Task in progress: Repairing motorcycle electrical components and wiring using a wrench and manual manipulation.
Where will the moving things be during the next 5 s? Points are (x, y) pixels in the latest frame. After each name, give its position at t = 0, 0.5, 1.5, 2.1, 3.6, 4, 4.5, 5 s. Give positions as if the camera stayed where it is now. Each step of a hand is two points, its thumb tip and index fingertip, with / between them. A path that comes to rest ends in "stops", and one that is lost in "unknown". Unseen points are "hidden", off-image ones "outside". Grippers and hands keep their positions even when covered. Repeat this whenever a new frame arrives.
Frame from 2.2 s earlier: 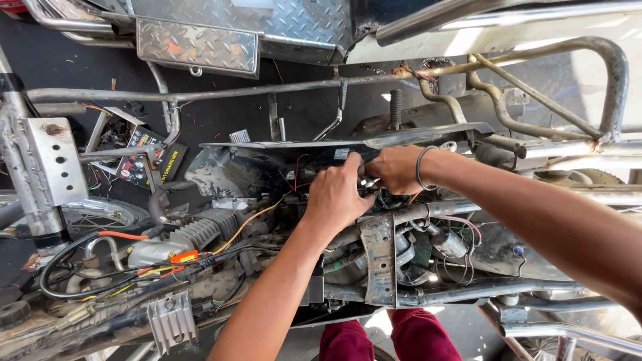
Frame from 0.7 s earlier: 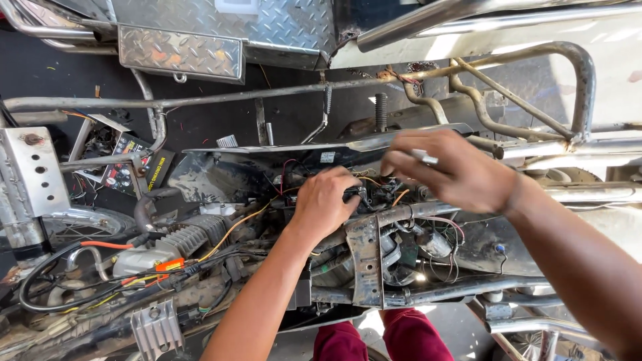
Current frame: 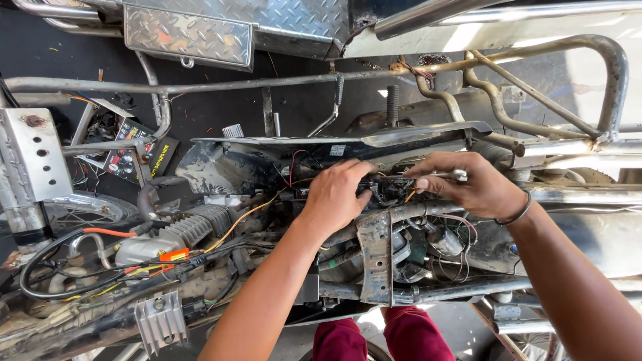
silver combination wrench: (425, 175) (426, 167) (393, 179) hidden (415, 176) (413, 173) (375, 182) (380, 167)
left hand: (368, 195)/(375, 173) (367, 194)/(370, 171) (368, 194)/(372, 184) (364, 192)/(365, 188) (367, 196)/(373, 180) (366, 195)/(370, 183) (367, 196)/(371, 175) (365, 194)/(360, 188)
right hand: (415, 180)/(404, 175) (419, 169)/(409, 161) (400, 181)/(402, 181) (373, 194)/(378, 194) (404, 180)/(401, 171) (404, 178)/(400, 165) (373, 183)/(362, 177) (385, 169)/(387, 176)

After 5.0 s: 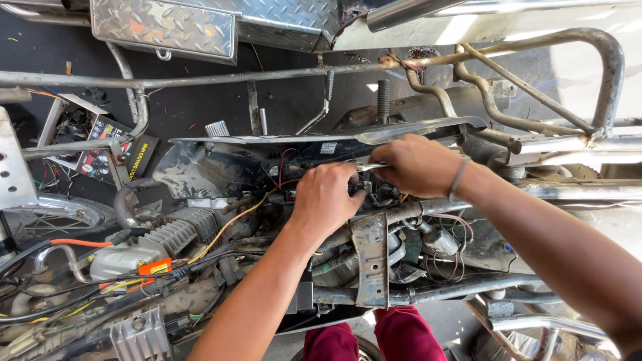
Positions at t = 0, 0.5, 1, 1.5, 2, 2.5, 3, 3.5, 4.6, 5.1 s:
silver combination wrench: (375, 166) (365, 173) (354, 178) (343, 180) (361, 169) (378, 177) (397, 178) (344, 194) (418, 183) (345, 187)
left hand: (360, 195)/(354, 189) (357, 198)/(346, 187) (358, 197)/(360, 178) (356, 196)/(355, 177) (359, 196)/(354, 183) (356, 197)/(362, 182) (357, 196)/(360, 183) (359, 191)/(352, 168) (365, 194)/(365, 175) (353, 189)/(351, 176)
right hand: (381, 169)/(383, 175) (362, 183)/(360, 182) (358, 182)/(359, 183) (350, 188)/(353, 177) (373, 176)/(371, 166) (403, 174)/(389, 176) (429, 183)/(428, 184) (350, 202)/(347, 188) (423, 193)/(410, 183) (341, 196)/(343, 195)

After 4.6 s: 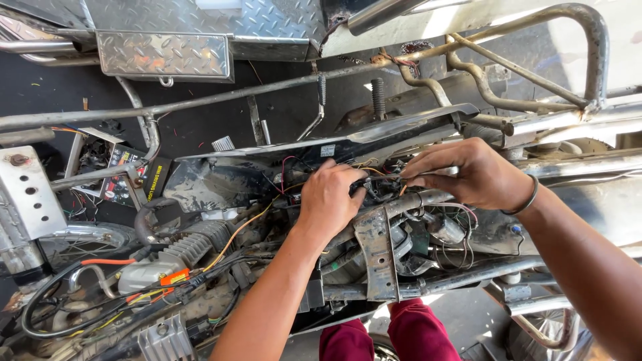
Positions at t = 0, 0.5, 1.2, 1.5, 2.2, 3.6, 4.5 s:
silver combination wrench: (409, 176) (338, 187) (417, 164) (416, 164) (389, 173) (407, 159) (413, 154)
left hand: (365, 193)/(363, 173) (353, 189)/(350, 177) (360, 192)/(365, 178) (360, 193)/(365, 177) (357, 193)/(358, 181) (357, 194)/(361, 179) (359, 192)/(359, 175)
right hand: (415, 185)/(402, 177) (335, 197)/(338, 196) (421, 171)/(415, 159) (419, 171)/(414, 157) (391, 178)/(379, 176) (410, 157)/(402, 153) (424, 144)/(413, 148)

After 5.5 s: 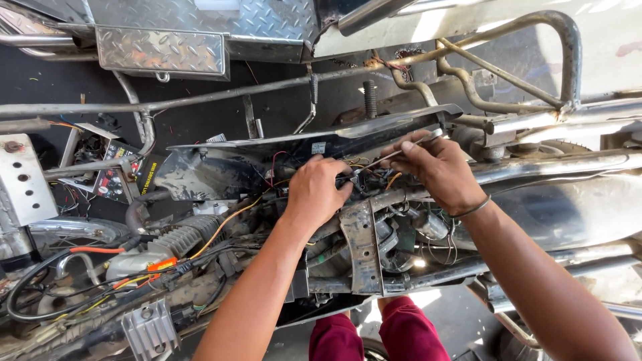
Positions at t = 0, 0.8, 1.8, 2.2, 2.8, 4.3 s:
silver combination wrench: (395, 153) (396, 154) (398, 153) (396, 156) (386, 168) (372, 190)
right hand: (403, 143)/(393, 147) (401, 145)/(392, 148) (405, 143)/(395, 146) (400, 150)/(388, 152) (371, 174)/(365, 165) (359, 194)/(353, 184)

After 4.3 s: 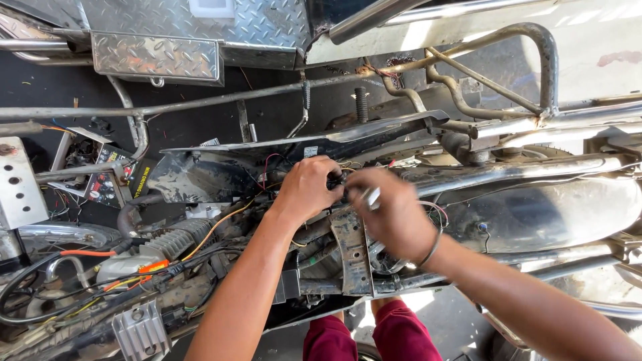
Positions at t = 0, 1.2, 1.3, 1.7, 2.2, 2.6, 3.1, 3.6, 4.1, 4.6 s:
silver combination wrench: (363, 193) (383, 174) (371, 176) (375, 174) (379, 172) (375, 169) (390, 167) (407, 164) (404, 171) (385, 167)
left hand: (339, 184)/(339, 176) (339, 191)/(339, 184) (339, 190)/(339, 183) (338, 192)/(337, 190) (343, 192)/(339, 180) (339, 191)/(338, 187) (334, 190)/(330, 191) (334, 192)/(335, 185) (337, 193)/(337, 181) (330, 193)/(325, 191)
right hand: (351, 196)/(345, 187) (390, 178)/(378, 179) (394, 186)/(384, 190) (326, 191)/(327, 186) (398, 175)/(392, 171) (390, 168)/(383, 167) (340, 200)/(337, 201) (416, 170)/(410, 165) (418, 170)/(423, 175) (405, 170)/(388, 166)

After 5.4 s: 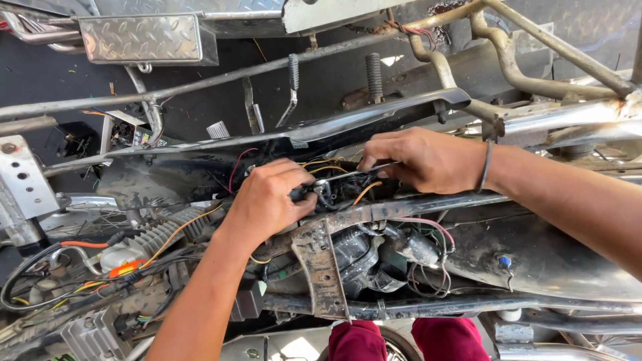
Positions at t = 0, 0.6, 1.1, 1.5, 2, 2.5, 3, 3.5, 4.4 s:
right hand: (375, 168)/(369, 168) (345, 206)/(337, 201) (379, 166)/(367, 167) (371, 161)/(358, 167) (381, 167)/(365, 160) (378, 168)/(365, 167) (335, 214)/(322, 206) (376, 167)/(373, 164) (380, 171)/(376, 167)

